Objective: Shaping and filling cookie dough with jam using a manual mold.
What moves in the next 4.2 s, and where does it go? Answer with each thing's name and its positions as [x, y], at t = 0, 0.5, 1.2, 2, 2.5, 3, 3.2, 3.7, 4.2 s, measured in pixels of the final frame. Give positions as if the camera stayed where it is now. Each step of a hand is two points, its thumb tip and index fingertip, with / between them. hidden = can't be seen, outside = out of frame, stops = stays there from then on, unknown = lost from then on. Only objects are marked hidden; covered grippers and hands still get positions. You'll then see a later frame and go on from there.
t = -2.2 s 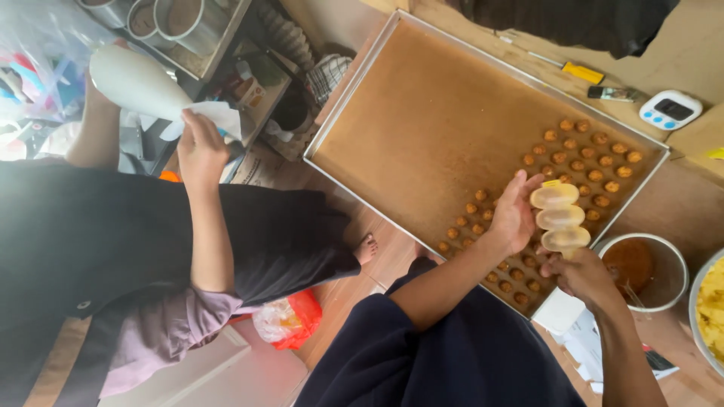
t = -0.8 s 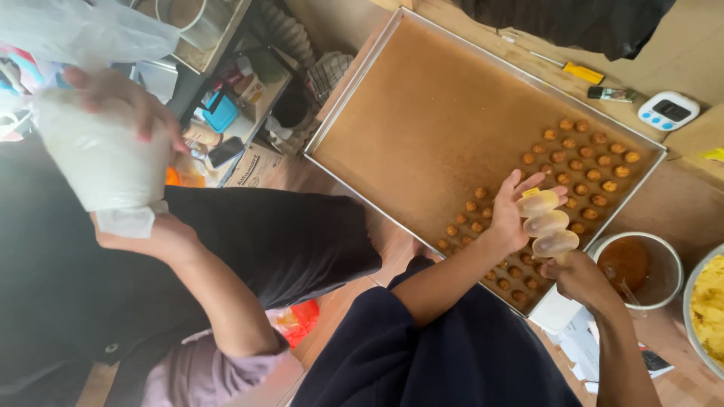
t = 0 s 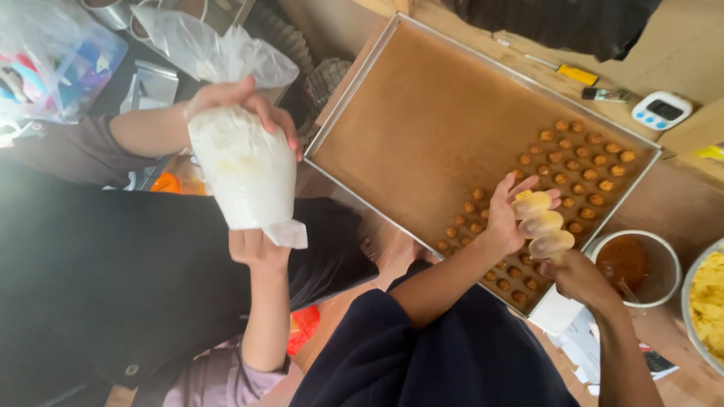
yellow three-cavity mold with clear lid: [542, 225] [547, 226] [544, 226] [534, 216] [510, 192] [515, 189] [513, 188] [518, 190] [526, 212]
left hand: [509, 175]/[537, 177] [511, 176]/[540, 179] [507, 177]/[533, 183] [515, 173]/[558, 180] [489, 146]/[533, 162] [486, 151]/[532, 157] [482, 150]/[525, 155] [487, 152]/[528, 158] [508, 165]/[553, 183]
right hand: [542, 267]/[548, 275] [547, 268]/[551, 272] [541, 268]/[533, 263] [518, 263]/[516, 262] [549, 243]/[533, 238] [503, 247]/[535, 223] [512, 244]/[544, 219] [525, 246]/[565, 208] [584, 202]/[635, 179]

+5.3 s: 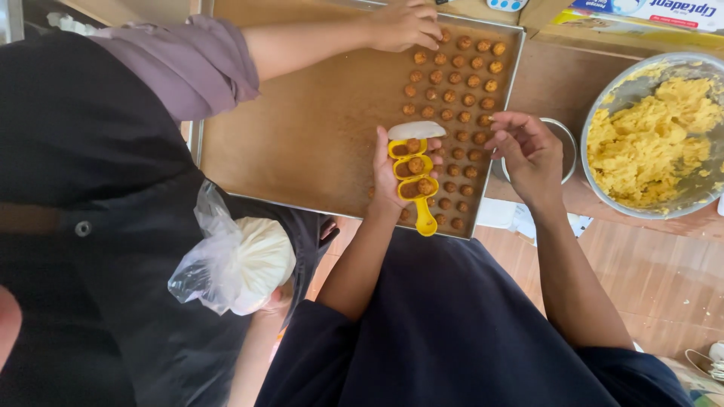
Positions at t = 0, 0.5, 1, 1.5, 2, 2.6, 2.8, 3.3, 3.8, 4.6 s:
left hand: [375, 129]/[429, 130] [370, 124]/[426, 119] [370, 122]/[429, 113] [375, 127]/[427, 119] [375, 131]/[422, 118] [375, 131]/[420, 118] [377, 130]/[425, 121] [384, 129]/[429, 121] [394, 129]/[434, 123] [398, 126]/[440, 123]
right hand: [499, 133]/[497, 117] [465, 150]/[461, 139] [431, 171]/[435, 157] [414, 150]/[430, 137] [404, 145]/[429, 142] [415, 149]/[420, 142] [418, 144]/[432, 139] [412, 146]/[442, 150] [416, 149]/[442, 156] [418, 146]/[438, 143]

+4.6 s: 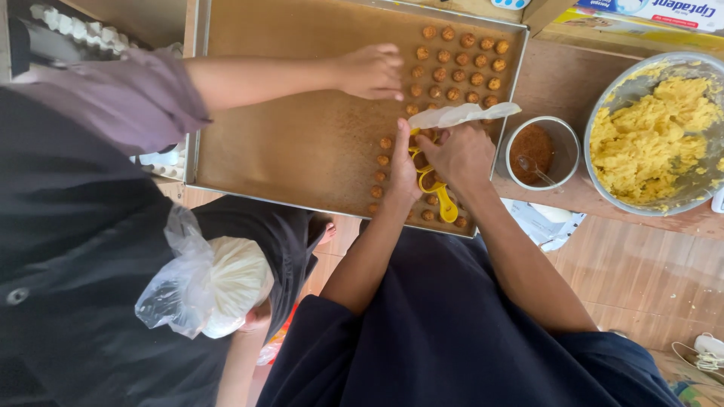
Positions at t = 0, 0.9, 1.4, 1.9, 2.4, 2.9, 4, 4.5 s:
yellow three-cavity mold with clear lid: [422, 163] [368, 137] [319, 136] [330, 145] [351, 142] [374, 138] stops
brown coated dough ball: hidden [435, 138] [412, 133] [389, 119] [383, 123] stops
brown coated dough ball: hidden [375, 127] [323, 127] [335, 138] [355, 133] [381, 131] [377, 137] hidden
brown coated dough ball: hidden [387, 148] [339, 144] [350, 156] [371, 152] hidden hidden hidden
left hand: [397, 118]/[439, 114] [316, 111]/[365, 89] [260, 118]/[304, 94] [278, 122]/[323, 103] [298, 120]/[343, 100] [328, 110]/[385, 93] [335, 110]/[387, 95] [328, 110]/[389, 99]
right hand: [417, 138]/[438, 135] [437, 142]/[435, 123] [408, 139]/[409, 125] [392, 133]/[386, 114] [384, 119]/[384, 109] [391, 136]/[387, 124] [372, 145]/[383, 132] [385, 132]/[381, 111]

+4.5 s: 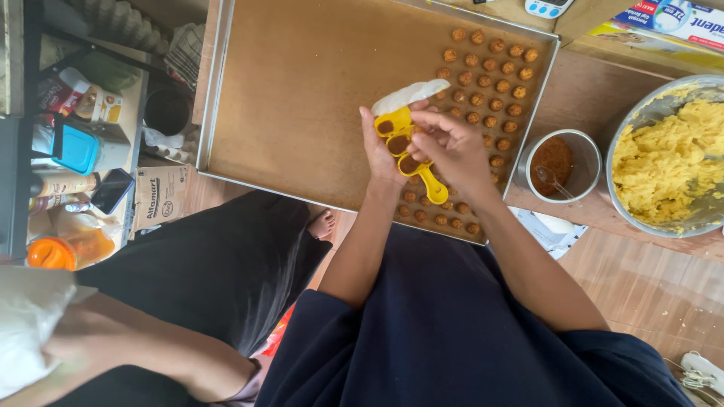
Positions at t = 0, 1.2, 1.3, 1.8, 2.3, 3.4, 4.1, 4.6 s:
yellow three-cavity mold with clear lid: [402, 144] [350, 140] [349, 141] [353, 140] [350, 140] [369, 132] [375, 138] [377, 136]
brown coated dough ball: hidden [431, 91] [427, 95] [414, 105] [410, 107] stops
brown coated dough ball: hidden [370, 150] [370, 150] [373, 150] [371, 150] [382, 146] [388, 153] [394, 148]
left hand: [358, 109]/[422, 103] [295, 121]/[339, 100] [295, 122]/[339, 101] [299, 120]/[346, 95] [298, 121]/[343, 98] [314, 111]/[362, 82] [322, 116]/[374, 89] [324, 114]/[377, 88]
right hand: [417, 138]/[414, 115] [425, 92]/[425, 81] [424, 98]/[423, 87] [404, 114]/[411, 98] [413, 118]/[408, 97] [386, 158]/[391, 146] [385, 163]/[390, 142] [402, 143]/[394, 135]

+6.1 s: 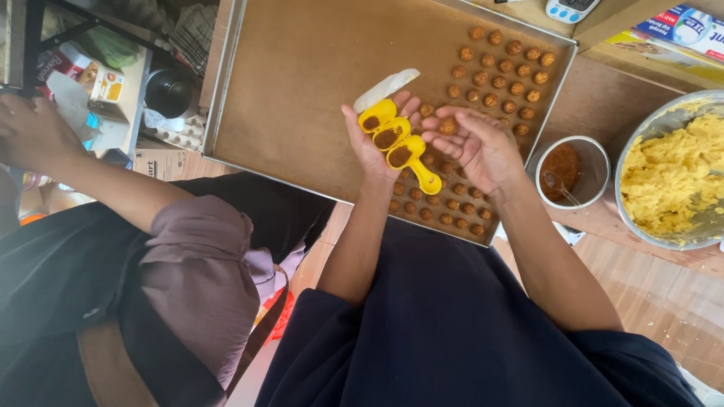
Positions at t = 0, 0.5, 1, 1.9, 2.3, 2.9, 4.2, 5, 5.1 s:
yellow three-cavity mold with clear lid: [391, 135] [379, 135] [377, 137] [371, 138] [369, 142] [418, 141] [495, 163] [533, 180] [531, 181]
brown coated dough ball: [448, 127] [463, 110] [462, 102] [461, 91] [438, 88] [438, 96] stops
small clear spoon: [563, 191] [563, 191] [563, 191] [563, 191] [563, 191] [563, 191] [557, 190] [584, 161] hidden
left hand: [340, 110]/[391, 88] [326, 114]/[374, 89] [324, 115]/[371, 94] [319, 118]/[363, 98] [318, 122]/[364, 99] [385, 100]/[427, 102] [470, 113]/[517, 129] [514, 126]/[561, 149] [515, 126]/[559, 150]
right hand: [461, 113]/[441, 112] [471, 98]/[457, 94] [461, 104]/[455, 91] [461, 97]/[464, 84] [432, 101]/[437, 85] [477, 118]/[476, 100] [561, 189]/[559, 194] [583, 177]/[588, 172] [586, 180]/[591, 178]

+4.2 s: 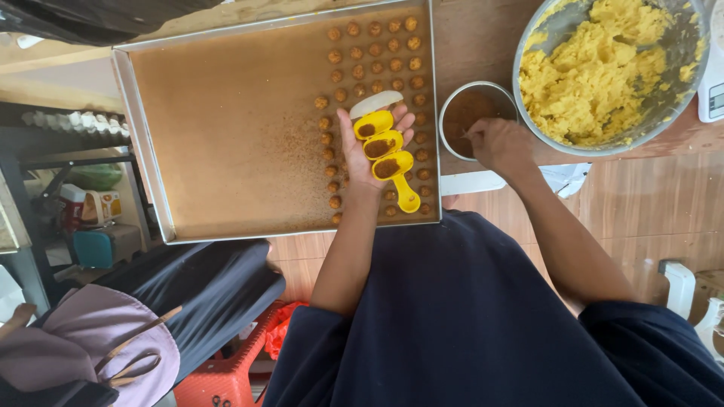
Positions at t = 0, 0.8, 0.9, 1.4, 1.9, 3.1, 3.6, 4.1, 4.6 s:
yellow three-cavity mold with clear lid: [384, 146] [421, 147] [421, 147] [410, 139] [436, 140] [452, 145] [454, 150] [463, 147] [465, 149]
small clear spoon: [466, 136] [434, 117] hidden hidden hidden [503, 130] stops
left hand: [335, 114]/[386, 105] [377, 106]/[430, 106] [378, 106]/[430, 107] [363, 104]/[415, 99] [387, 107]/[440, 98] [403, 117]/[455, 103] [406, 122]/[457, 110] [414, 117]/[467, 106] [416, 118]/[468, 108]
right hand: [471, 133]/[474, 137] [447, 130]/[448, 123] [449, 131]/[451, 129] [497, 130]/[499, 133] [492, 127]/[485, 112] [587, 104]/[585, 67] [585, 92]/[583, 84] [645, 62]/[636, 54] [648, 75]/[630, 65]

